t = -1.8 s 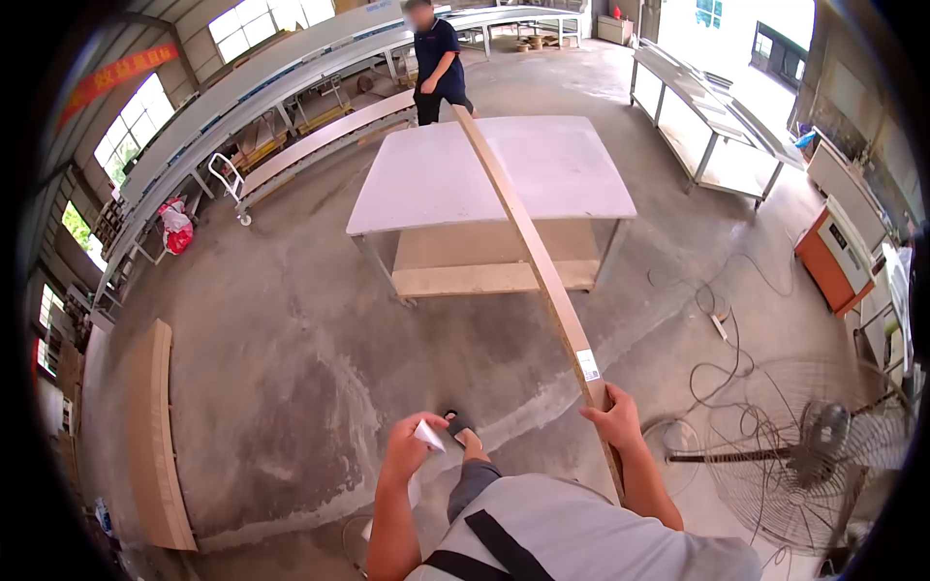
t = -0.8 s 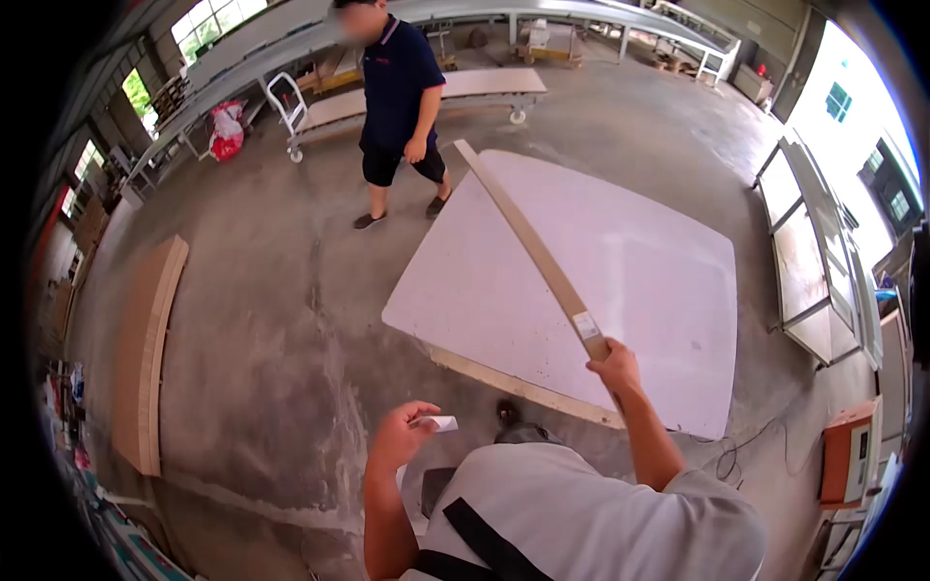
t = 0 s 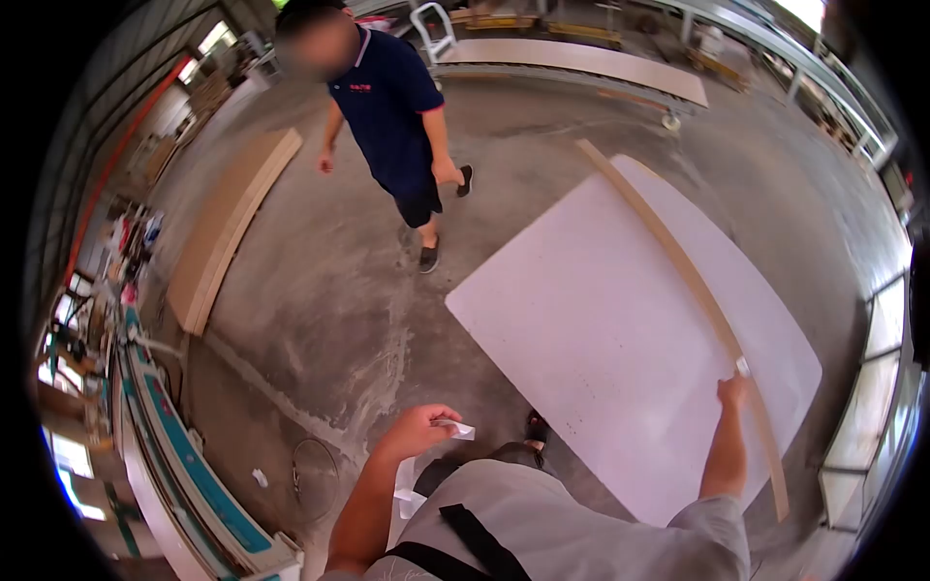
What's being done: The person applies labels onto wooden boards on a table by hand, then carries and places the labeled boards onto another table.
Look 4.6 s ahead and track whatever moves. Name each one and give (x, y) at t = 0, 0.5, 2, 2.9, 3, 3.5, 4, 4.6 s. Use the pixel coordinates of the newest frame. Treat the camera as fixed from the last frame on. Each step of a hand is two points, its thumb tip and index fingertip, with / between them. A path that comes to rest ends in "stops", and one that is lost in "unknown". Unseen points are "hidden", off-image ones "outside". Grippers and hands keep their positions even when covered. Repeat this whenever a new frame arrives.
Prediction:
long narrow wooden strip: (732, 349) (675, 396) hidden hidden hidden hidden hidden hidden
white label backing paper: (448, 431) (401, 434) (247, 417) (184, 364) (179, 356) (164, 351) (147, 343) (130, 370)
left hand: (452, 429)/(459, 419) (386, 391)/(380, 368) (249, 417)/(241, 418) (185, 369)/(181, 361) (182, 363)/(178, 356) (160, 353)/(160, 350) (145, 344)/(147, 346) (130, 368)/(130, 369)
right hand: (721, 382)/(736, 371) (417, 468)/(405, 463) (244, 403)/(245, 409) (188, 351)/(190, 372) (176, 347)/(182, 366) (168, 351)/(170, 353) (147, 343)/(147, 346) (128, 367)/(127, 366)

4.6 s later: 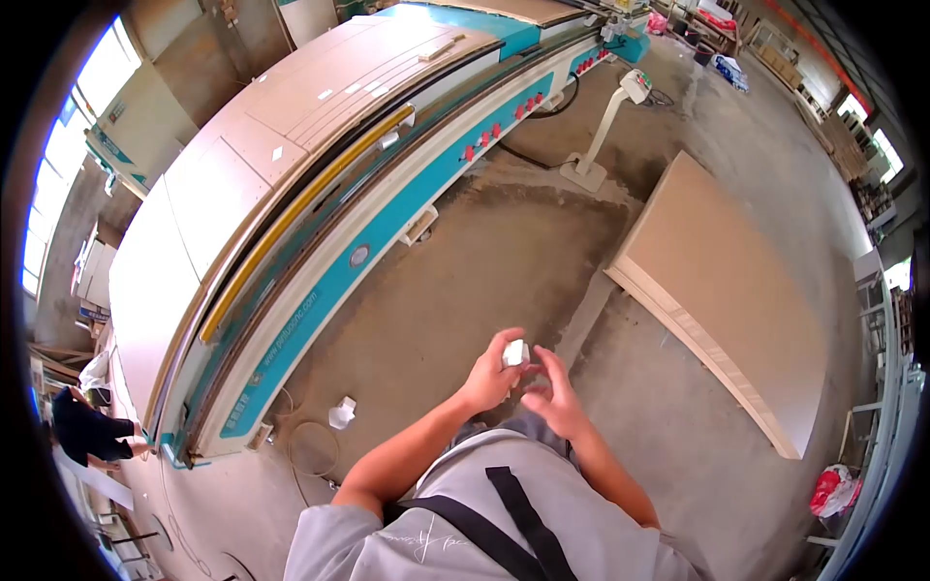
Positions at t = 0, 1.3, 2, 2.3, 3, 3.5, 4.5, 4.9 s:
short wooden block with label: (437, 49) (437, 49) (437, 49) (435, 47) (433, 28) stops
left hand: (523, 369)/(525, 337) (443, 77)/(441, 72) (387, 72)/(382, 68) (392, 73)/(383, 67) (393, 79)/(382, 75) (394, 77)/(383, 73) (387, 83)/(374, 74) (379, 75)/(370, 68)
right hand: (519, 401)/(533, 353) (497, 148)/(497, 155) (450, 35)/(437, 30) (441, 44)/(429, 40) (430, 58)/(417, 50) (427, 58)/(417, 49) (421, 59)/(409, 51) (419, 56)/(410, 48)

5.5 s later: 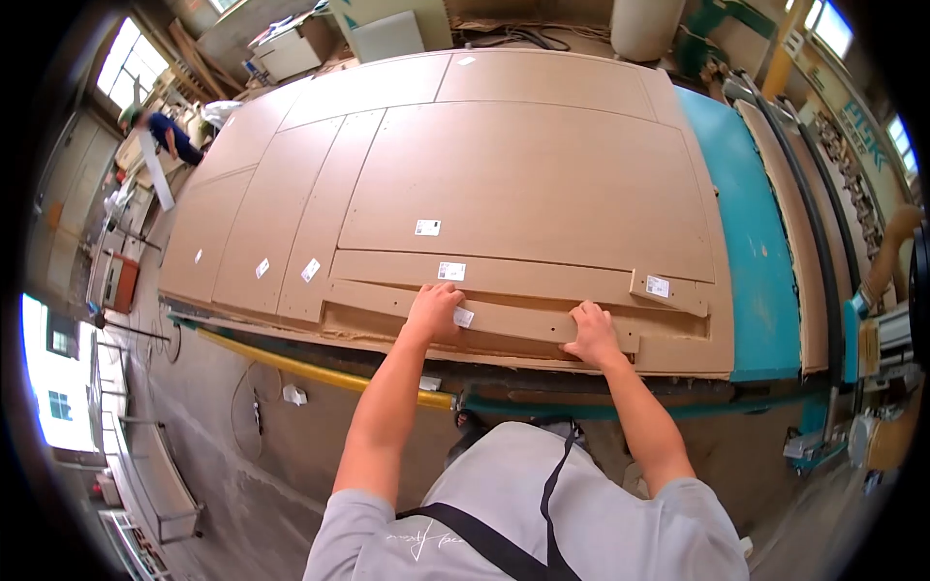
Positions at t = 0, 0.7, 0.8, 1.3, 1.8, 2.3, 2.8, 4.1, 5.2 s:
bundle of drilled wooden slats: (477, 315) (478, 282) (475, 285) (478, 278) (480, 275) (474, 287) (489, 341) (341, 452) (216, 505)
short wooden block with label: (668, 293) (668, 293) (668, 293) (668, 293) (668, 293) (668, 293) (668, 293) (364, 432) (221, 484)
left hand: (456, 327)/(460, 302) (468, 295)/(470, 277) (459, 297)/(459, 285) (314, 403)/(311, 395) (329, 443)/(325, 436) (350, 417)/(350, 411) (427, 309)/(449, 308) (307, 464)/(319, 443) (209, 520)/(214, 506)
right hand: (565, 348)/(572, 321) (576, 318)/(582, 275) (579, 319)/(582, 280) (581, 321)/(579, 272) (585, 317)/(578, 273) (579, 326)/(583, 293) (560, 399)/(573, 365) (381, 452)/(366, 418) (215, 494)/(214, 479)

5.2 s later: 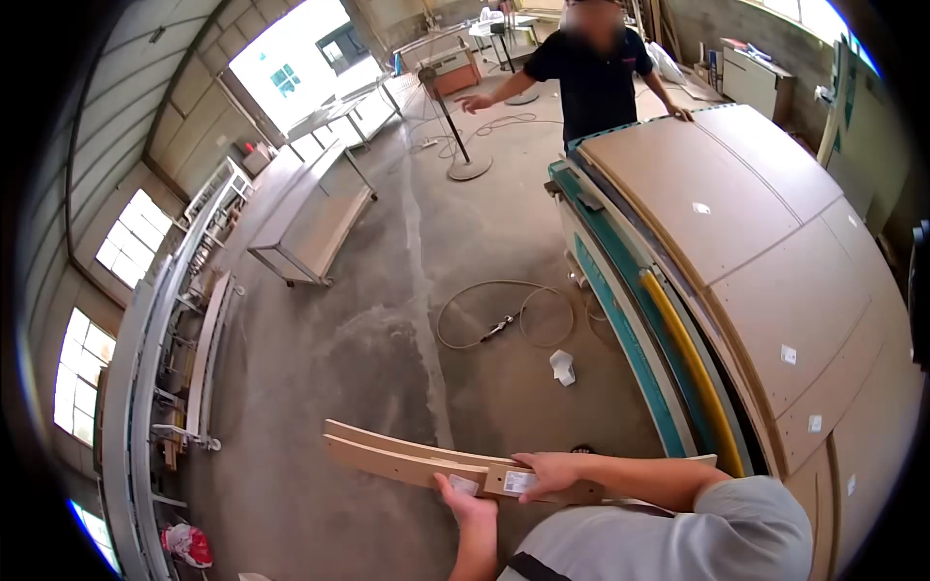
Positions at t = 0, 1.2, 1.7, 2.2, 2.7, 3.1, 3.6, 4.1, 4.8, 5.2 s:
bundle of drilled wooden slats: (472, 476) (366, 254) (358, 216) (338, 191) (328, 185) (320, 175) (312, 171) stops
short wooden block with label: (529, 482) (387, 252) (375, 207) (345, 186) (337, 175) (329, 165) (317, 159) stops
left hand: (433, 477)/(454, 459) (347, 246)/(364, 246) (344, 212)/(359, 213) (325, 186)/(336, 185) (318, 184)/(328, 184) (311, 177)/(320, 176) (303, 174)/(311, 171) (304, 174)/(312, 171) (300, 177)/(301, 179) (297, 183)/(294, 180)
right hand: (523, 500)/(514, 457) (382, 249)/(390, 236) (370, 204)/(379, 200) (341, 185)/(351, 178) (333, 172)/(340, 171) (324, 161)/(330, 164) (313, 158)/(318, 158) (312, 157)/(316, 161) (320, 162)/(316, 163) (318, 161)/(313, 162)

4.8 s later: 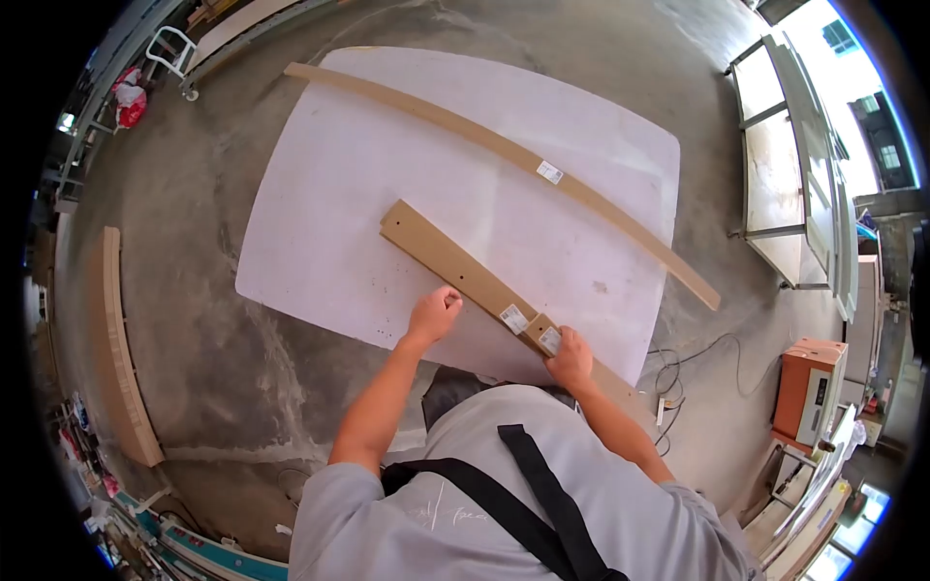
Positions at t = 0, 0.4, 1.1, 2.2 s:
bundle of drilled wooden slats: (510, 314) (511, 313) (513, 306) (549, 239)
short wooden block with label: (557, 344) (555, 348) (564, 343) (578, 318)
left hand: (463, 301)/(457, 300) (450, 273)/(472, 248) (446, 257)/(466, 244) (410, 325)/(412, 276)
right hand: (552, 355)/(563, 325) (552, 356)/(564, 319) (564, 345)/(567, 310) (566, 328)/(579, 295)

